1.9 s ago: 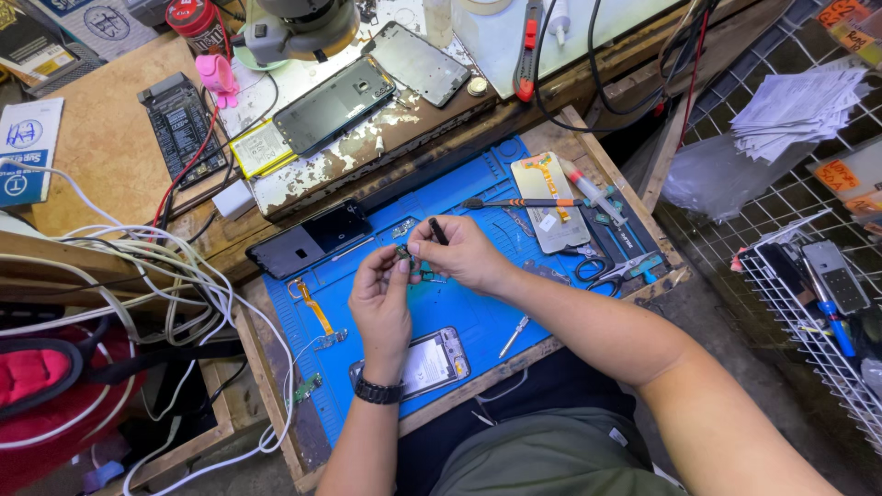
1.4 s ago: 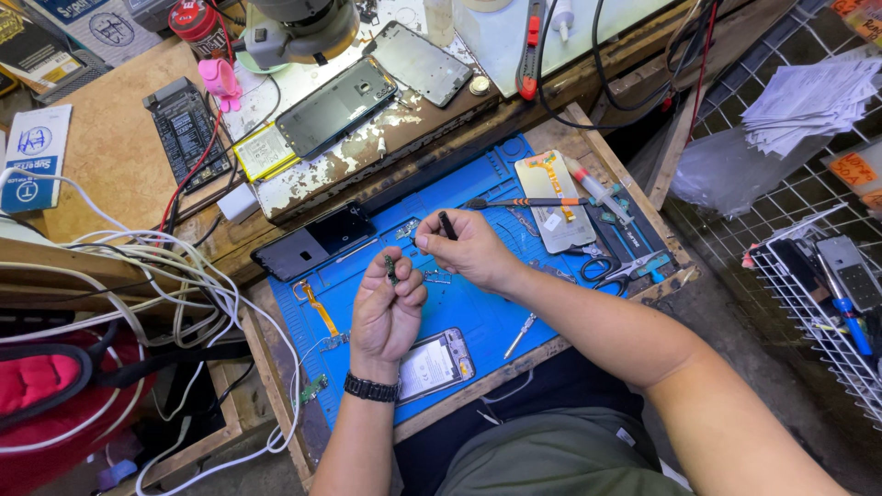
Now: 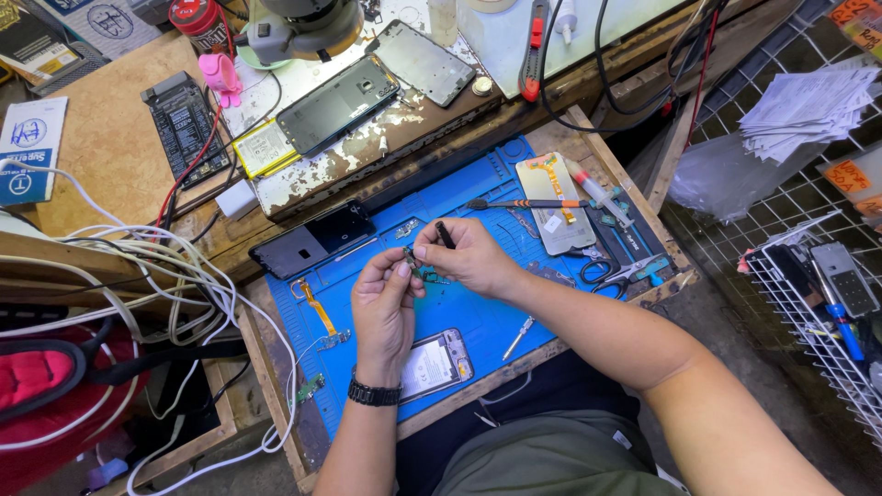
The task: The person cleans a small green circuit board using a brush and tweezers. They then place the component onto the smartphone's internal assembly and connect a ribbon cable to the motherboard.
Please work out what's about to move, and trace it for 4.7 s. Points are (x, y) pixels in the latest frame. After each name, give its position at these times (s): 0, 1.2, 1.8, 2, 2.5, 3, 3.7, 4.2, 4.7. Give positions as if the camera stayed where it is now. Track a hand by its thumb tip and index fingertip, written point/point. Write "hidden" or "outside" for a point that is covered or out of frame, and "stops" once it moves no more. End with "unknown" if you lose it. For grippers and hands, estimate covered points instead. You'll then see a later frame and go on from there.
right hand: (419, 249)/(420, 252) (417, 248)/(416, 250) (419, 252)/(416, 257) (418, 253)/(416, 257) (421, 249)/(409, 244) (415, 258)/(412, 258) (418, 260)/(410, 251) (420, 261)/(414, 249) (414, 274)/(424, 258)

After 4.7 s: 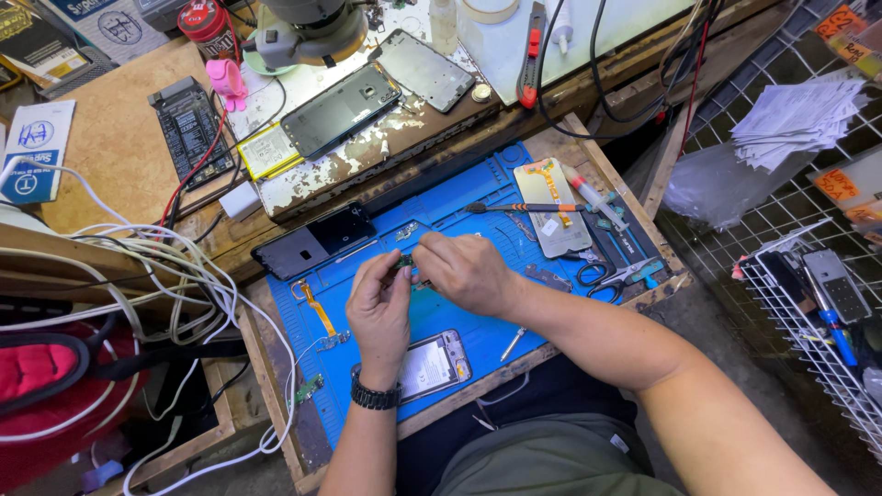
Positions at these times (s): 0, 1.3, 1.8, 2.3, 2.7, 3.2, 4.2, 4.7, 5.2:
black tweezers: hidden hidden (438, 255) (437, 260) (437, 269) (450, 246) stops
right hand: (414, 277)/(423, 260) (422, 269)/(422, 253) (428, 260)/(429, 253) (426, 263)/(429, 255) (423, 270)/(419, 257) (420, 256)/(420, 255) (421, 252)/(426, 262) (418, 267)/(410, 261) (416, 260)/(408, 252)

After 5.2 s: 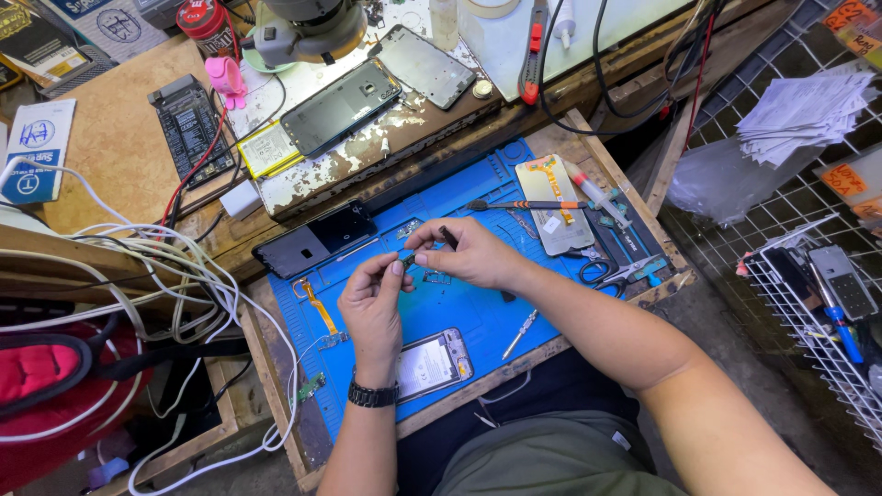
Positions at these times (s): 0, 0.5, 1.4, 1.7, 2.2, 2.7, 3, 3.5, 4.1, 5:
small green circuit board: (407, 258) (401, 259) (387, 263) (397, 260) (385, 258) (389, 253) (397, 252) (394, 255) (394, 257) (403, 252)
black tweezers: (449, 240) (450, 231) (441, 240) (443, 239) (420, 256) (435, 237) (445, 224) (442, 234) stops
left hand: (397, 266)/(396, 256) (409, 268)/(399, 248) (392, 261)/(384, 239) (399, 263)/(392, 245) (384, 259)/(378, 240) (388, 257)/(380, 237) (398, 260)/(389, 240) (393, 260)/(384, 242) (389, 259)/(386, 247) (404, 263)/(396, 243)
right hand: (417, 258)/(409, 250) (420, 254)/(416, 249) (433, 249)/(432, 243) (427, 248)/(424, 241) (423, 261)/(415, 254) (405, 248)/(408, 240) (412, 234)/(413, 240) (411, 246)/(414, 252) stops

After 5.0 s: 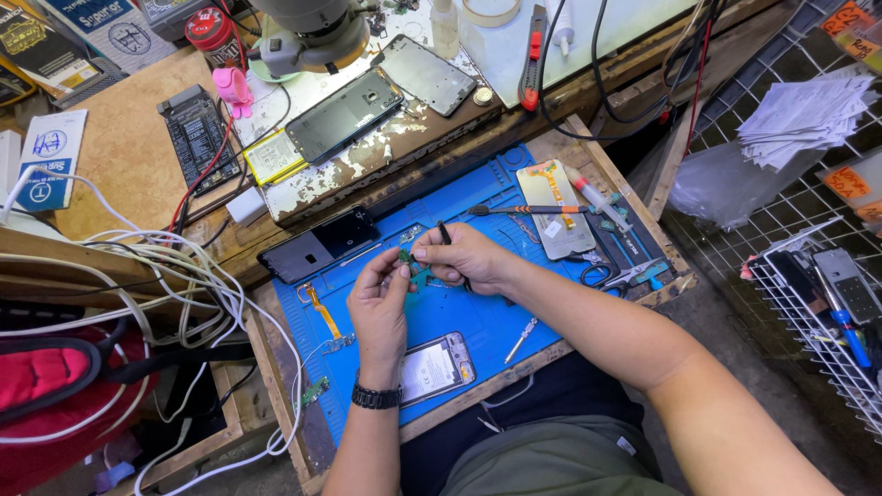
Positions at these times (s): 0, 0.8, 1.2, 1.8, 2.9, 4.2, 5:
small green circuit board: (405, 258) (400, 255) (384, 260) (396, 261) (407, 252) (392, 261) (399, 260)
left hand: (406, 268)/(399, 248) (404, 268)/(389, 244) (387, 262)/(378, 254) (386, 263)/(385, 255) (406, 271)/(400, 255) (392, 266)/(388, 259) (398, 267)/(396, 262)
right hand: (416, 251)/(417, 256) (420, 245)/(423, 251) (418, 248)/(418, 253) (417, 247)/(419, 253) (428, 237)/(427, 240) (418, 251)/(419, 256) (416, 256)/(420, 261)

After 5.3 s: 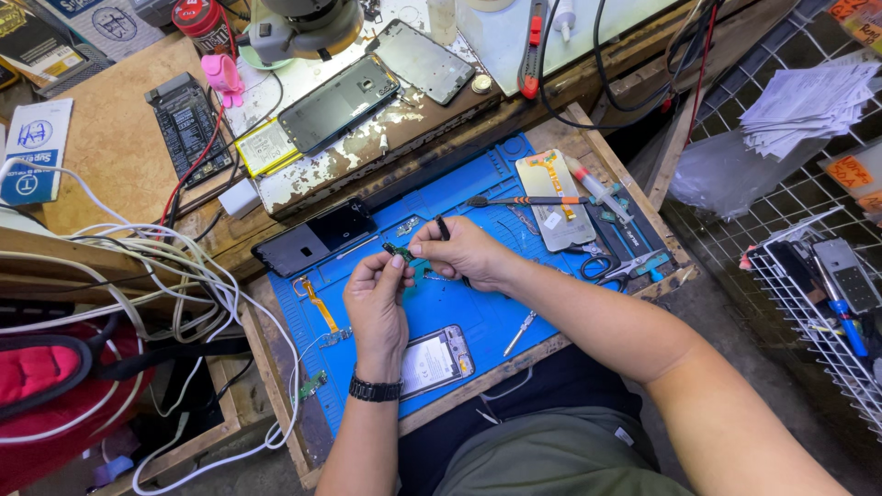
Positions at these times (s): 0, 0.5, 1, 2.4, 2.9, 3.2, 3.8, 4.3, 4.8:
left hand: (395, 259)/(394, 255) (398, 258)/(397, 257) (403, 259)/(389, 237) (403, 261)/(390, 243) (399, 261)/(389, 243) (393, 259)/(391, 254) (390, 260)/(387, 252) (396, 268)/(391, 258) (415, 279)/(409, 269)
right hand: (413, 246)/(415, 252) (415, 246)/(418, 250) (415, 245)/(420, 251) (414, 249)/(414, 250) (415, 248)/(415, 252) (420, 237)/(419, 239) (421, 240)/(415, 239) (424, 239)/(421, 241) (426, 234)/(422, 236)

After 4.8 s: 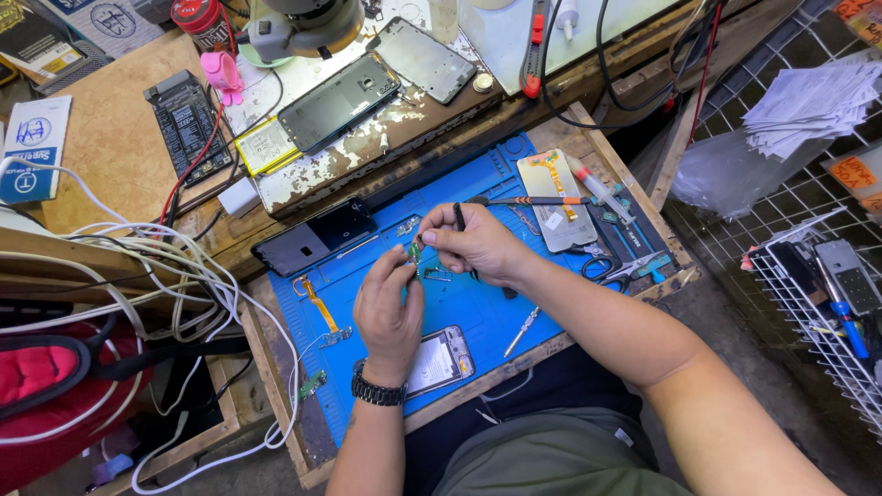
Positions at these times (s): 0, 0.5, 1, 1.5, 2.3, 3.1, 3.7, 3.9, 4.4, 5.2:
small green circuit board: (415, 249) (397, 260) (402, 260) (405, 261) (403, 249) (414, 252) stops
black tweezers: (460, 223) (453, 235) (452, 237) (453, 237) (458, 233) (457, 232) (455, 237) (454, 236) (454, 240) (453, 243)
left hand: (415, 279)/(409, 268) (395, 265)/(383, 248) (401, 265)/(385, 244) (398, 264)/(391, 247) (399, 259)/(392, 262) (421, 263)/(410, 247) (421, 263)/(416, 247) stops
right hand: (427, 233)/(422, 236) (420, 251)/(420, 254) (417, 253)/(419, 257) (419, 253)/(420, 257) (422, 240)/(423, 246) (422, 242)/(423, 247) (420, 247)/(423, 251) (421, 248)/(425, 253) (421, 250)/(428, 255) (421, 252)/(430, 258)

